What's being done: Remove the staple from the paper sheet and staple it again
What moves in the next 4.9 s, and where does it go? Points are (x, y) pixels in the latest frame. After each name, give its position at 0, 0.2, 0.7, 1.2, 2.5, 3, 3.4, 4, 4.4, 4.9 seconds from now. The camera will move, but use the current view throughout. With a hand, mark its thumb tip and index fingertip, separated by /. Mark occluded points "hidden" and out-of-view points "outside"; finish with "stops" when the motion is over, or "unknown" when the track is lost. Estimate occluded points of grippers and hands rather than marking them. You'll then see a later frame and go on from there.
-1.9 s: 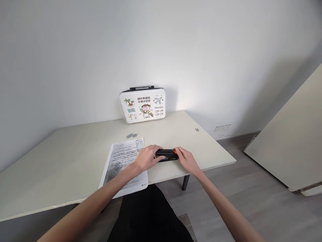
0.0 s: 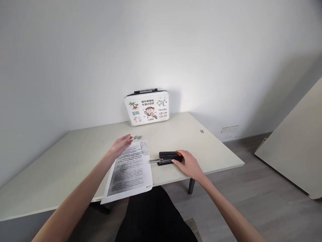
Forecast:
printed paper sheets: (129, 169) (129, 169) (129, 169) (129, 169) (129, 169) (129, 169) (129, 169) (129, 169) (126, 175) (134, 185)
small strip of metal staples: (132, 138) (132, 138) hidden hidden (152, 162) (152, 162) hidden hidden hidden hidden
left hand: (131, 136)/(132, 137) (133, 135)/(135, 136) (152, 148)/(153, 155) (151, 156)/(155, 154) (155, 162)/(157, 161) (151, 163)/(151, 162) (159, 167)/(158, 166) (154, 171)/(155, 160) (136, 200)/(141, 178) (139, 214)/(155, 196)
right hand: (174, 160)/(175, 154) (174, 160)/(175, 154) (174, 160)/(175, 154) (174, 160)/(176, 155) (174, 160)/(176, 154) (174, 161)/(176, 155) (173, 163)/(174, 157) (173, 163)/(174, 159) stops

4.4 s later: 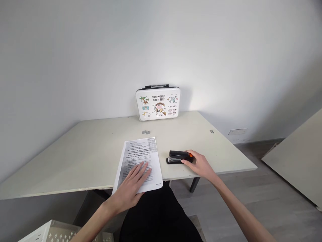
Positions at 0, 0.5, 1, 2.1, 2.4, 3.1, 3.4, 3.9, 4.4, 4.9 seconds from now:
printed paper sheets: (139, 165) (148, 174) (152, 175) (158, 177) (158, 177) (158, 177) (158, 177) (158, 177) (136, 177) (137, 177)
left hand: (146, 190)/(152, 169) (149, 203)/(167, 187) (166, 171)/(165, 152) (175, 167)/(173, 152) (175, 167)/(173, 152) (174, 168)/(172, 150) (172, 168)/(170, 150) (158, 164)/(157, 150) (145, 160)/(147, 150) (121, 171)/(123, 157)
right hand: (183, 159)/(184, 155) (183, 161)/(184, 157) (179, 145)/(176, 147) (164, 148)/(162, 149) (163, 150)/(162, 151) (162, 153)/(159, 149) (162, 150)/(160, 148) (188, 152)/(183, 154) (190, 148)/(184, 154) (187, 152)/(183, 154)

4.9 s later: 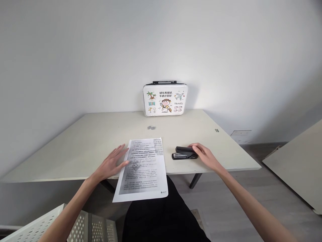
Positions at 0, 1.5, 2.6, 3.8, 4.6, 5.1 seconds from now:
black and orange stapler: (185, 153) (205, 140) (158, 145) (161, 147) (163, 151) (173, 147)
printed paper sheets: (143, 168) (204, 139) stops
left hand: (128, 162)/(130, 149) (169, 153)/(171, 149) (142, 145)/(141, 143) (135, 143)/(138, 143) (147, 146)/(152, 143) (159, 153)/(161, 142)
right hand: (193, 147)/(189, 149) (206, 141)/(210, 145) (168, 141)/(163, 142) (165, 150)/(165, 146) (176, 153)/(167, 154) (177, 150)/(179, 146)

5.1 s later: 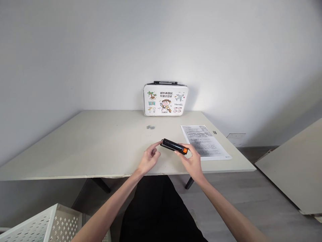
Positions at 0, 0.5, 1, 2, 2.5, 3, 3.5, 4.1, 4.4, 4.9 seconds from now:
black and orange stapler: (175, 147) (163, 136) (153, 130) (152, 125) stops
printed paper sheets: (204, 142) (204, 142) (204, 142) (204, 142) (204, 142) (204, 140) (164, 159) (140, 154) (140, 154) (142, 152)
small strip of metal staples: (145, 148) (141, 148) (142, 150) (174, 145) (218, 135) stops
left hand: (160, 153)/(161, 141) (141, 143)/(142, 142) (140, 145)/(141, 144) (160, 142)/(165, 144) (149, 142)/(148, 143) (149, 144)/(149, 145) (157, 152)/(157, 146) (139, 150)/(138, 140) (132, 152)/(132, 142) (130, 146)/(129, 140)
right hand: (177, 150)/(179, 146) (165, 139)/(168, 137) (155, 132)/(156, 129) (176, 149)/(175, 144) (218, 135)/(220, 134) (216, 152)/(212, 146) (183, 171)/(177, 163) (192, 145)/(189, 149) stops

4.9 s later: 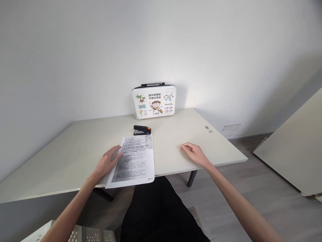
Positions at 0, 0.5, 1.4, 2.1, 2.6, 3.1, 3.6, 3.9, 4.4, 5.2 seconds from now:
black and orange stapler: (142, 130) (143, 129) (177, 147) stops
small strip of metal staples: hidden hidden (143, 129) (143, 129) (143, 129) (142, 129) (148, 134) (152, 138) (153, 141) (155, 147)
left hand: (122, 153)/(121, 147) (142, 128)/(141, 126) (175, 148)/(173, 145) (169, 150)/(165, 152) (151, 147)/(150, 144) (144, 131)/(144, 128) (152, 126)/(154, 127) (151, 135)/(155, 140) (151, 139)/(156, 142) (160, 147)/(161, 147)

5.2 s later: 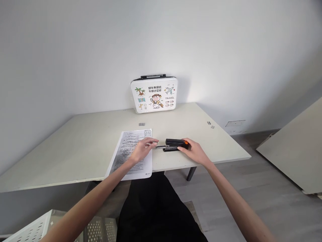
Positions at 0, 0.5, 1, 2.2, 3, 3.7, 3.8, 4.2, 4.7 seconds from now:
black and orange stapler: (176, 145) (176, 145) (176, 144) (174, 149) (175, 149) (173, 149) (173, 149) (171, 150) (171, 150)
printed paper sheets: (131, 154) (131, 154) (131, 154) (131, 154) (143, 164) (150, 167) (153, 168) stops
left hand: (157, 143)/(159, 142) (160, 147)/(160, 146) (161, 148)/(162, 147) (162, 157)/(161, 147) (146, 187)/(160, 172) (165, 160)/(165, 144) (168, 160)/(166, 144) (169, 162)/(168, 145) (170, 161)/(168, 145)
right hand: (179, 147)/(180, 143) (179, 147)/(180, 143) (179, 147)/(180, 143) (178, 151)/(178, 148) (177, 151)/(178, 147) (163, 136)/(164, 141) (160, 137)/(162, 143) (160, 139)/(160, 143) (161, 141)/(160, 145)

